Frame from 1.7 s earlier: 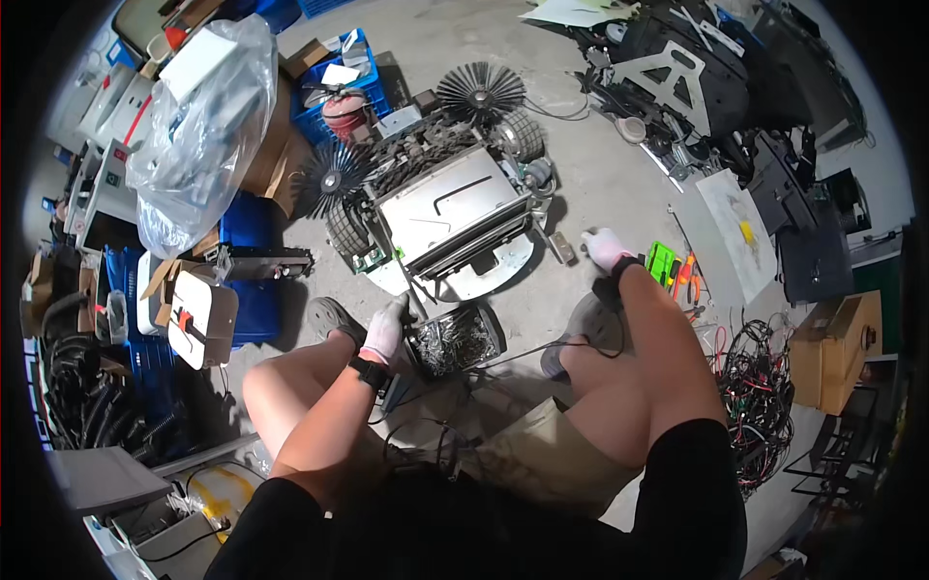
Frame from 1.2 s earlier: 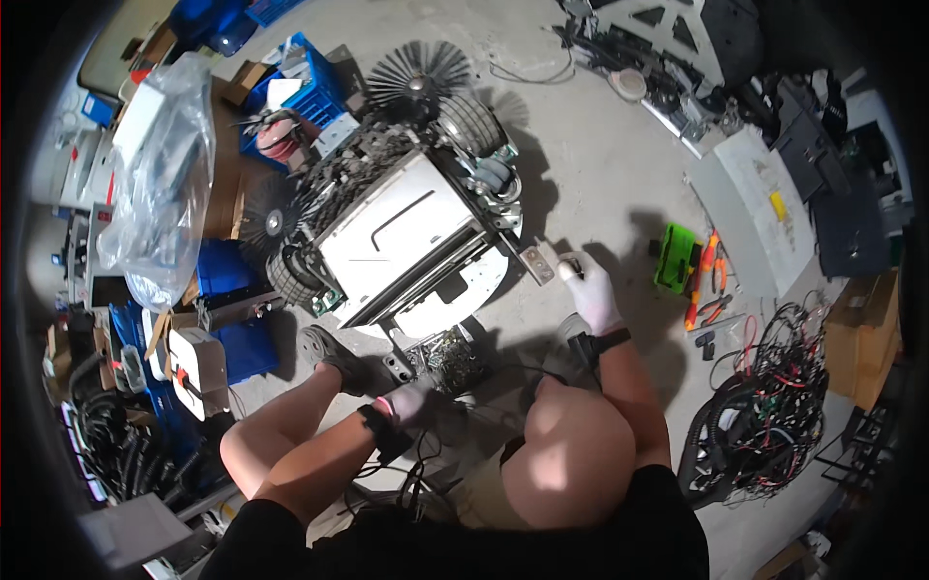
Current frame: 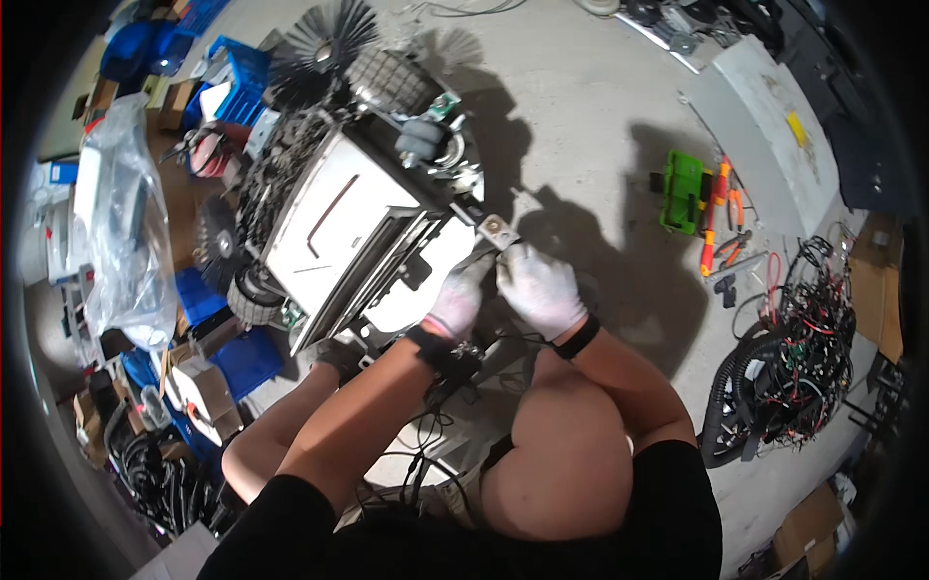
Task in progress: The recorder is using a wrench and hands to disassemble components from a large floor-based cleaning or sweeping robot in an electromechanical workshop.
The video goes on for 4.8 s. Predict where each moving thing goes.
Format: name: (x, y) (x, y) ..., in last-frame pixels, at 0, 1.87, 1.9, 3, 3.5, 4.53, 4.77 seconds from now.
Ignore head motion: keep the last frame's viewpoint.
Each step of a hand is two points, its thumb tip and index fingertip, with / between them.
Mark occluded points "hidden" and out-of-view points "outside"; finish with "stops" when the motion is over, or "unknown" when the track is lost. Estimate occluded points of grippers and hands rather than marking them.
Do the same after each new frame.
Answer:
small dark metal mounting block: hidden (526, 278) (527, 280) (568, 253) stops
left hand: (486, 258)/(502, 251) (515, 265)/(534, 263) (515, 263)/(531, 261) (551, 244)/(574, 238) (557, 243)/(576, 240) (566, 257)/(577, 238) (551, 239)/(570, 237)
right hand: (507, 263)/(519, 261) (519, 294)/(528, 286) (518, 290)/(528, 282) (542, 244)/(571, 248) (537, 249)/(568, 269) (553, 253)/(582, 276) (552, 254)/(576, 260)

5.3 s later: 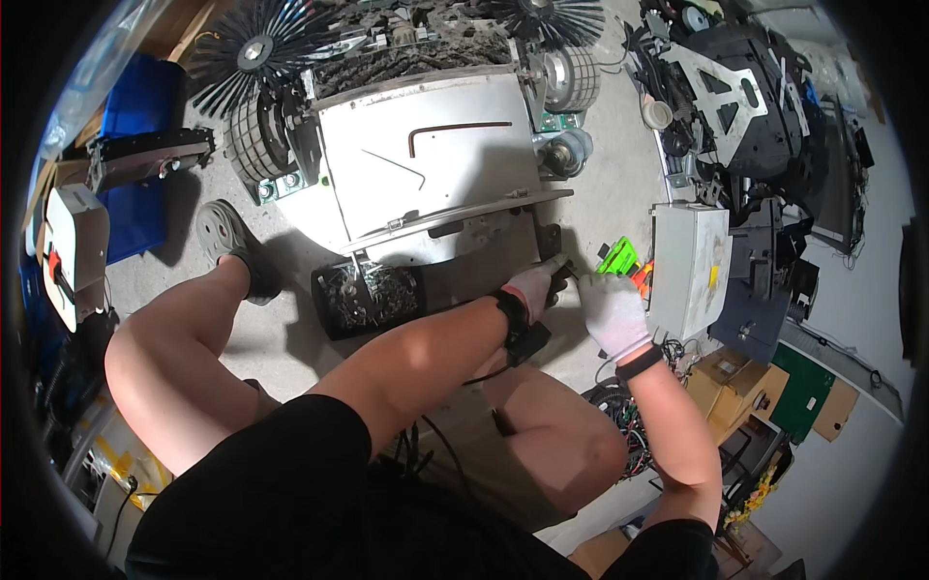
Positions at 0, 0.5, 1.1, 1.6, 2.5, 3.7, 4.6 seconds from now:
left hand: (565, 260)/(574, 269) (563, 263)/(576, 268) (566, 259)/(576, 273) (569, 269)/(576, 270) (569, 257)/(580, 263) (568, 272)/(574, 271) (545, 259)/(545, 253)
right hand: (587, 289)/(591, 288) (576, 292)/(590, 286) (579, 297)/(591, 293) (584, 291)/(590, 284) (584, 283)/(595, 285) (585, 291)/(589, 282) (632, 262)/(627, 251)

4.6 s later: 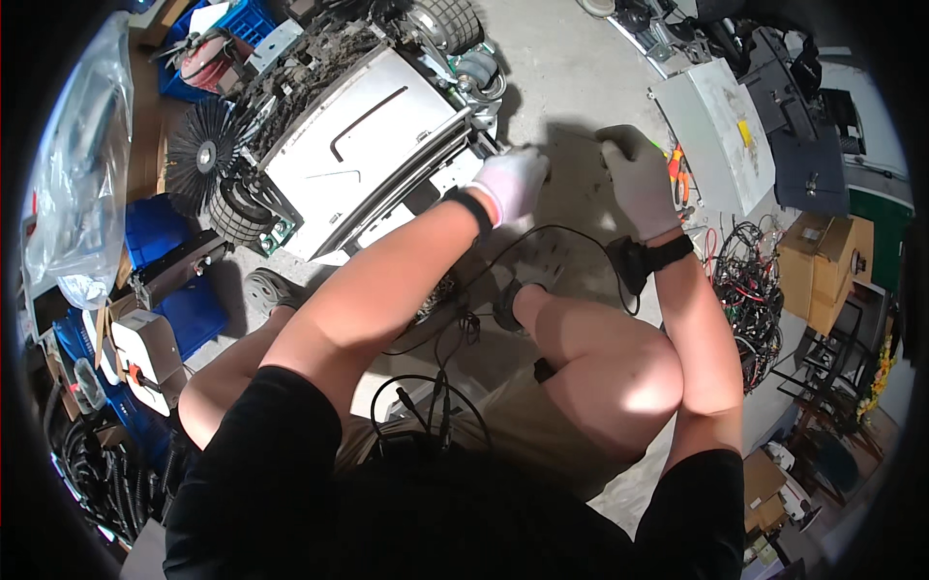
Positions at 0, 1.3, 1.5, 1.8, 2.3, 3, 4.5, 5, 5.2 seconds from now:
slim dark hex key: hidden (664, 248) (638, 161) hidden hidden hidden hidden hidden hidden
left hand: (538, 187)/(536, 181) (429, 250)/(421, 241) (400, 231)/(426, 236) (387, 220)/(403, 223) (354, 237)/(370, 226) (454, 247)/(459, 229) (494, 219)/(519, 240) (516, 231)/(522, 236) (503, 234)/(507, 236)
right hand: (613, 146)/(606, 139) (680, 252)/(681, 232) (631, 173)/(635, 174) (549, 145)/(549, 147) (531, 200)/(531, 197) (508, 197)/(526, 200) (527, 198)/(546, 199) (530, 206)/(543, 211) (529, 196)/(543, 209)

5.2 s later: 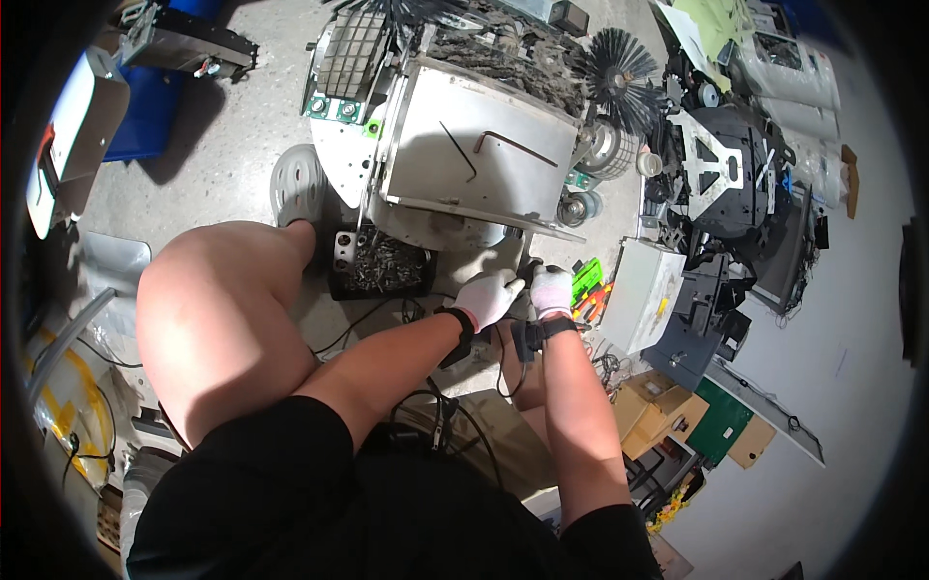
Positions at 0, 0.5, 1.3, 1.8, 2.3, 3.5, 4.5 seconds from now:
small dark metal mounting block: hidden hidden hidden (507, 256) (508, 257) (508, 251) (516, 239)
left hand: (520, 282)/(511, 281) (524, 285)/(514, 291) (523, 299)/(517, 301) (522, 267)/(511, 256) (522, 266)/(517, 258) (508, 237)/(512, 248) (521, 253)/(517, 253)
right hand: (538, 263)/(536, 276) (538, 264)/(541, 278) (537, 280)/(537, 282) (547, 276)/(553, 260) (562, 254)/(563, 256) (555, 248)/(557, 247) (552, 284)/(554, 279)

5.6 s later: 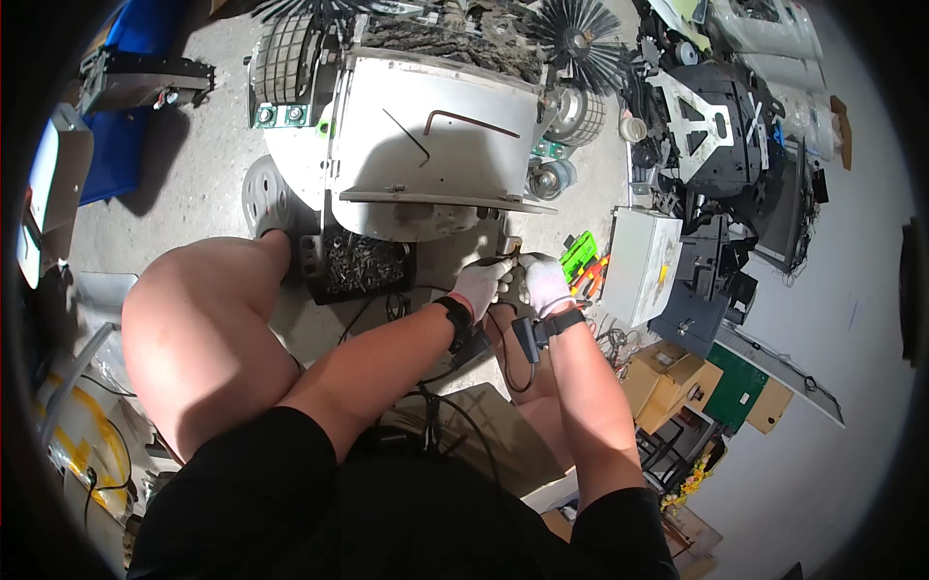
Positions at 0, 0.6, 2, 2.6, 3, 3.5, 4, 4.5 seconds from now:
small dark metal mounting block: (509, 271) (516, 270) (520, 278) (499, 261) (502, 263) (492, 254) (482, 245) (473, 236)
left hand: (508, 259)/(514, 271) (521, 243)/(517, 256) (521, 256)/(525, 269) (498, 261)/(510, 257) (513, 282)/(524, 265) (502, 236)/(510, 242) (498, 248)/(500, 234) (478, 211)/(482, 222)
right hand: (524, 266)/(522, 261) (530, 258)/(539, 263) (536, 273)/(531, 279) (528, 258)/(532, 274) (530, 268)/(537, 268) (517, 255)/(520, 257) (505, 252)/(505, 249) (520, 243)/(508, 267)

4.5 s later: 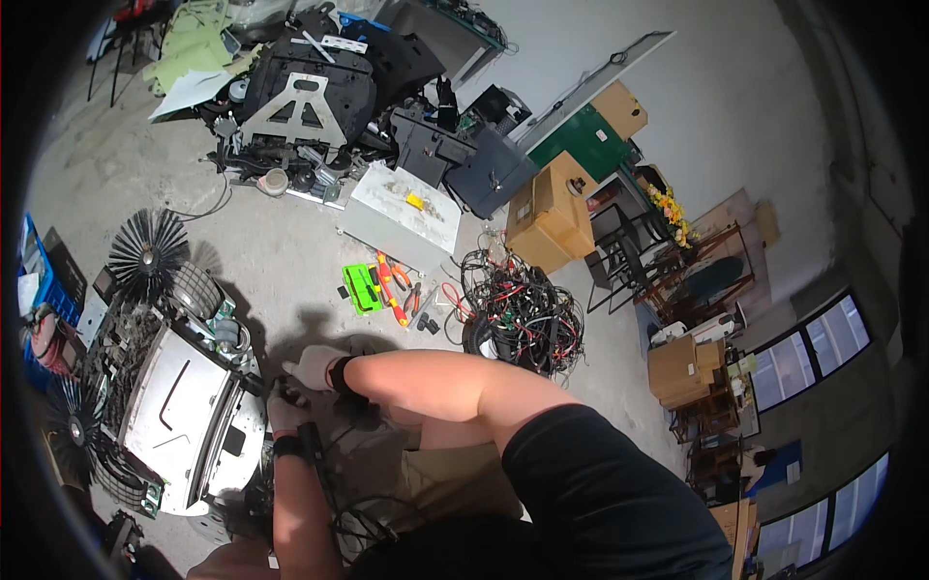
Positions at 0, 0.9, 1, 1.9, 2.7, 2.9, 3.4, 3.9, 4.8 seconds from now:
small dark metal mounting block: (290, 393) (301, 388) (302, 387) (299, 388) (297, 380) (298, 379) (282, 378) (266, 376) hidden
left hand: (273, 379)/(281, 382) (282, 372)/(286, 375) (285, 372)/(288, 375) (281, 373)/(288, 375) (298, 379)/(291, 376) (297, 376)/(290, 372) (282, 380)/(275, 377) (277, 385)/(264, 381) unknown
right hand: (295, 369)/(314, 385) (305, 368)/(305, 361) (304, 365)/(306, 360) (296, 370)/(309, 368) (317, 365)/(301, 363) (322, 359)/(305, 355) (315, 332)/(301, 328) (329, 287)/(315, 280) (301, 363)/(299, 376)

